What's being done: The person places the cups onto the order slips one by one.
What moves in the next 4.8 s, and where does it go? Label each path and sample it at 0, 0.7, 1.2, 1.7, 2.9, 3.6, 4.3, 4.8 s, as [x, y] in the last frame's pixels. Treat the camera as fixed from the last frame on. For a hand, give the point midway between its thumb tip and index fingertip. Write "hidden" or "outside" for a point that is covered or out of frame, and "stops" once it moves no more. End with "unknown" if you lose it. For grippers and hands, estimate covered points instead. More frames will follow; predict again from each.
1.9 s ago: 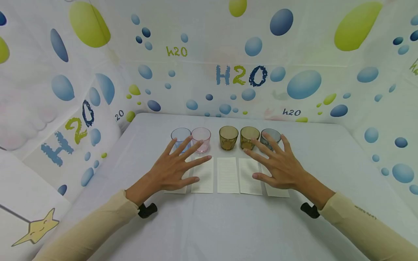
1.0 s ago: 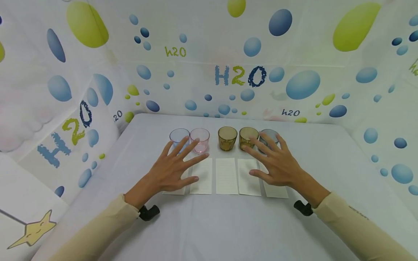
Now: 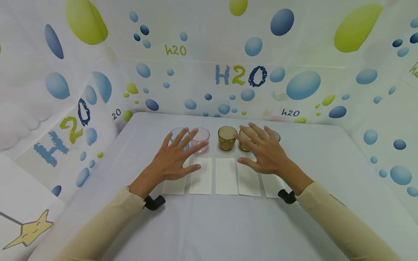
right hand: [229, 147] [222, 139] [215, 138] [206, 138] [187, 134] [182, 135] [176, 130] [173, 131]

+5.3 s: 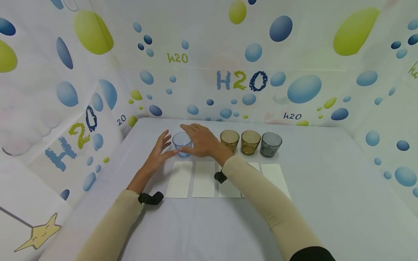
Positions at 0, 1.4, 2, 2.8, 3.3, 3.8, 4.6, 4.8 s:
blue transparent cup: [183, 144] [183, 144] [182, 144] [179, 140] [175, 140] [178, 140] [176, 149] [177, 151]
left hand: [165, 139] [154, 132] [155, 132] [152, 133] [151, 133] [150, 136] [154, 140] [154, 141]
right hand: [173, 137] [171, 138] [172, 139] [169, 135] [165, 135] [167, 135] [166, 145] [167, 147]

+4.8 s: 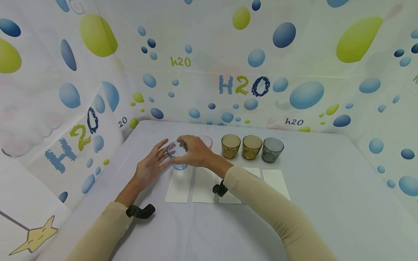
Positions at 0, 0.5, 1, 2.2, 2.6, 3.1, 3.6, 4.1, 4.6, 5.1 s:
blue transparent cup: [178, 154] [179, 161] [180, 166] [179, 170] stops
left hand: [155, 144] [158, 147] [159, 150] [165, 149] [166, 150] [171, 152] [176, 157] [178, 160] [178, 163] [179, 164]
right hand: [168, 151] [169, 157] [169, 162] [168, 168] [169, 166] [180, 152] [191, 151] [196, 151] [200, 149] [200, 145]

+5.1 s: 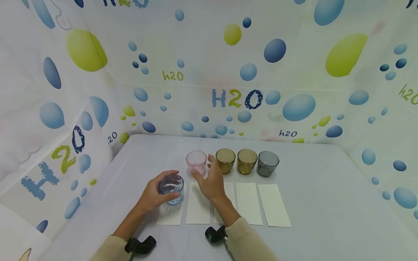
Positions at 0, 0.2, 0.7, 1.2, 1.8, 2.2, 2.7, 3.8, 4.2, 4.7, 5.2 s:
pink transparent cup: [197, 162] [197, 162] [197, 163] [196, 163] [196, 163] [196, 164] [201, 167] [203, 178] [201, 180] [201, 184] [200, 186]
right hand: [194, 161] [193, 161] [192, 159] [191, 158] [189, 159] [190, 160] [194, 163] [196, 174] [195, 176] [195, 180] [193, 182]

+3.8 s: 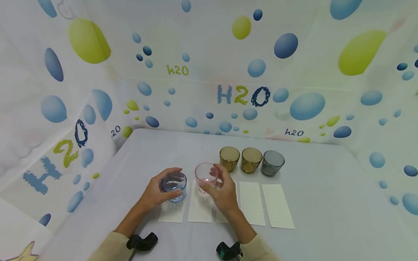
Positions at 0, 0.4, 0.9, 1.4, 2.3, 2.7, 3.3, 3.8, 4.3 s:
pink transparent cup: [206, 177] [204, 178] [204, 182] [203, 184] stops
right hand: [199, 172] [198, 174] [198, 178] [196, 180] [195, 182] [195, 182] [197, 180] [204, 174] [214, 166]

